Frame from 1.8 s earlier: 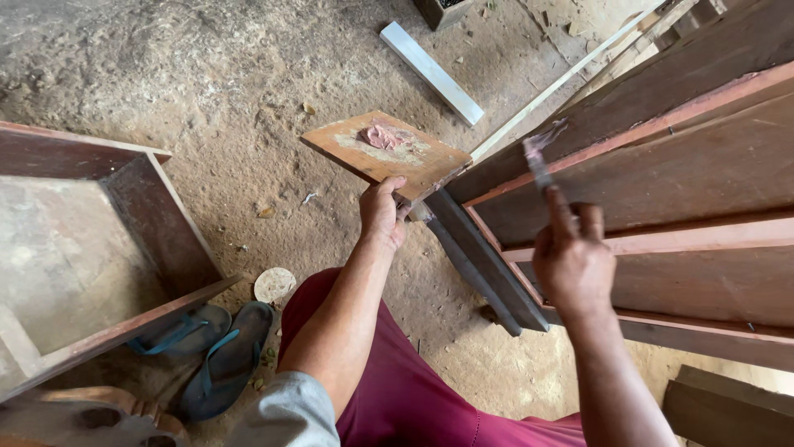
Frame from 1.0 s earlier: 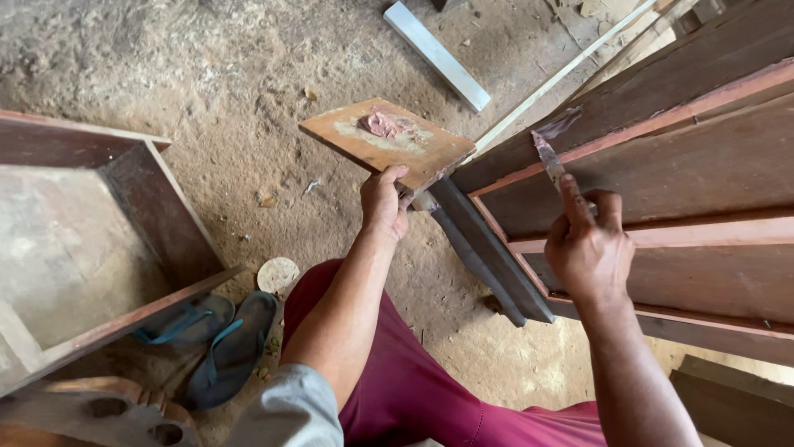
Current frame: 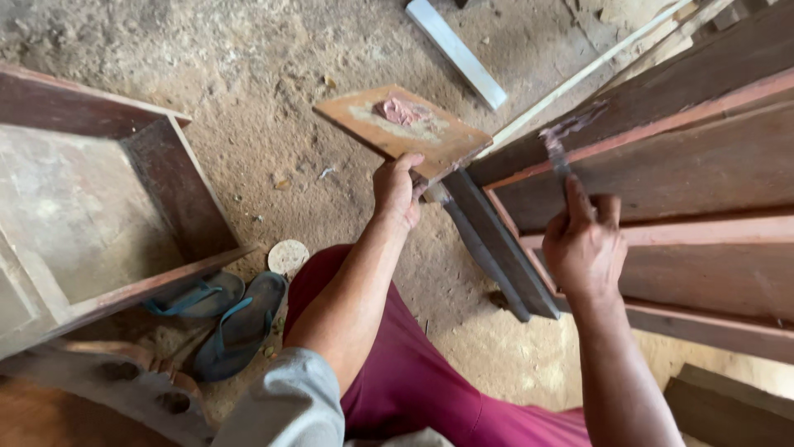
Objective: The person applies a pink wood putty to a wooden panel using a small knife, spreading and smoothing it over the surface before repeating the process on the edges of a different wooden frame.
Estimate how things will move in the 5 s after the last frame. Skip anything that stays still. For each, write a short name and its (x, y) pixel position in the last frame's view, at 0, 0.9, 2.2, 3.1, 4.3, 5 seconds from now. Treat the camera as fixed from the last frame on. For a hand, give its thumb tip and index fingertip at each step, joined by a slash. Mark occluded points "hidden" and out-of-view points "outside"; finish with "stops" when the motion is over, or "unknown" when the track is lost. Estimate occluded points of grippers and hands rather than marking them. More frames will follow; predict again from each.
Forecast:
wooden board with pink putty: (403, 130) (403, 131) (397, 128) (382, 118) (400, 143) (395, 148)
small putty knife: (561, 166) (568, 166) (555, 175) (489, 238) (540, 255) outside
left hand: (417, 157)/(415, 154) (418, 155)/(415, 153) (409, 156)/(404, 151) (390, 151)/(385, 150) (396, 168)/(393, 163) (399, 166)/(394, 160)
right hand: (567, 212)/(565, 175) (590, 211)/(573, 172) (564, 222)/(560, 184) (502, 270)/(503, 250) (559, 298)/(553, 277) outside

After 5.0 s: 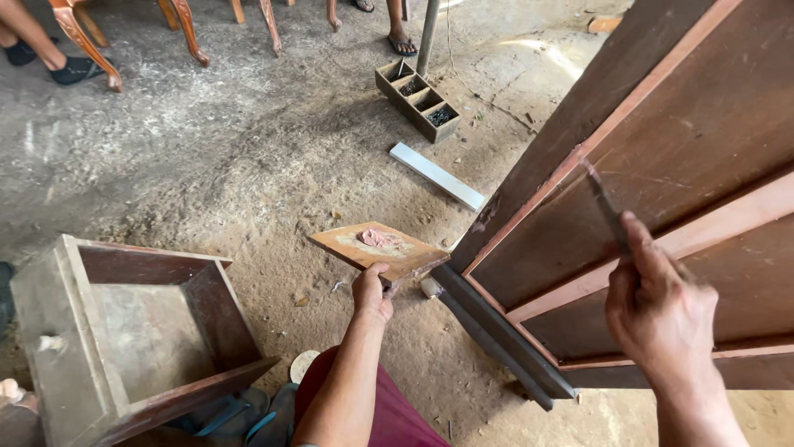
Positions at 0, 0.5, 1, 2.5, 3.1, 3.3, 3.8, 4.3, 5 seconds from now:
small putty knife: (609, 211) (577, 201) (565, 215) (532, 195) (527, 207) (534, 199) (518, 218) (534, 203) (508, 214)
right hand: (631, 260)/(628, 216) (602, 253)/(608, 210) (569, 277)/(568, 234) (546, 242)/(538, 203) (546, 248)/(537, 215) (554, 245)/(542, 210) (536, 255)/(526, 220) (549, 244)/(541, 211) (525, 259)/(523, 221)

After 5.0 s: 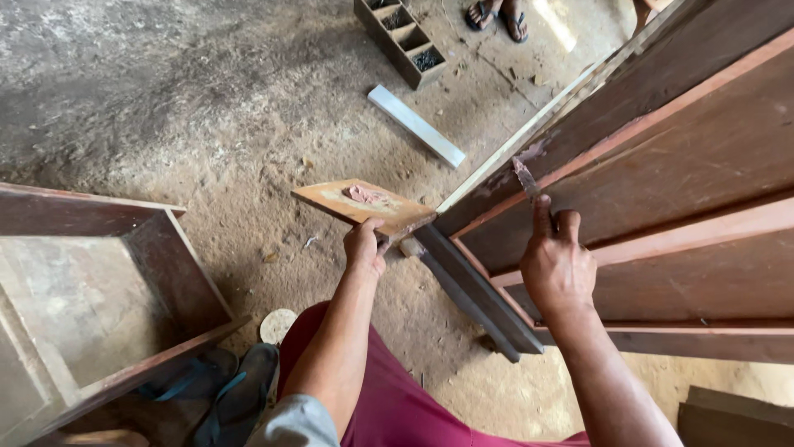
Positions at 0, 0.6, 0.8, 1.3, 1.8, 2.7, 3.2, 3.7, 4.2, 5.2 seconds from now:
small putty knife: (530, 187) (544, 180) (554, 179) (533, 183) (548, 188) (529, 166) (527, 224) (585, 172) (690, 168) (729, 151)
left hand: (380, 221)/(376, 219) (380, 223)/(377, 222) (377, 221)/(374, 219) (376, 219)/(373, 219) (371, 220)/(368, 218) (370, 217)/(368, 216) (370, 220)/(367, 219) (364, 220)/(360, 216) stops
right hand: (542, 237)/(545, 197) (560, 226)/(557, 186) (574, 231)/(566, 184) (543, 239)/(550, 190) (566, 232)/(566, 201) (541, 223)/(547, 183) (549, 272)/(545, 235) (600, 229)/(601, 187) (693, 219)/(708, 185) (722, 226)/(724, 165)

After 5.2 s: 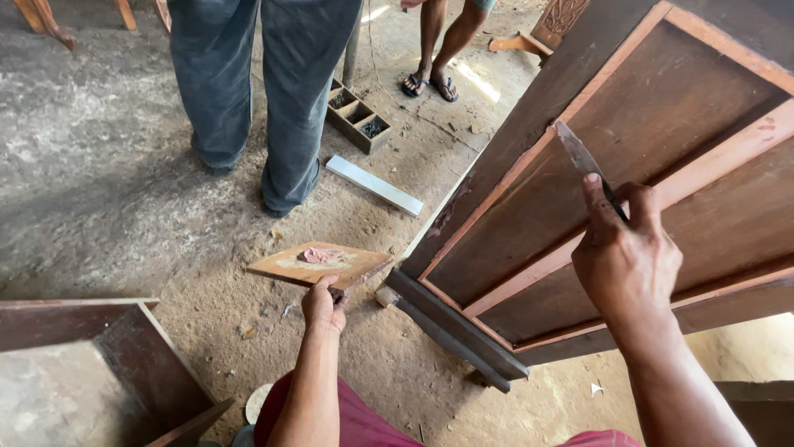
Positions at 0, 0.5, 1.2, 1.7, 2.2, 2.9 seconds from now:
small putty knife: (587, 166) (563, 167) (561, 168) (543, 193) (534, 190) (530, 220)
right hand: (603, 222)/(586, 176) (585, 223)/(572, 175) (563, 224)/(569, 179) (550, 248)/(551, 203) (551, 239)/(548, 192) (550, 269)/(553, 229)

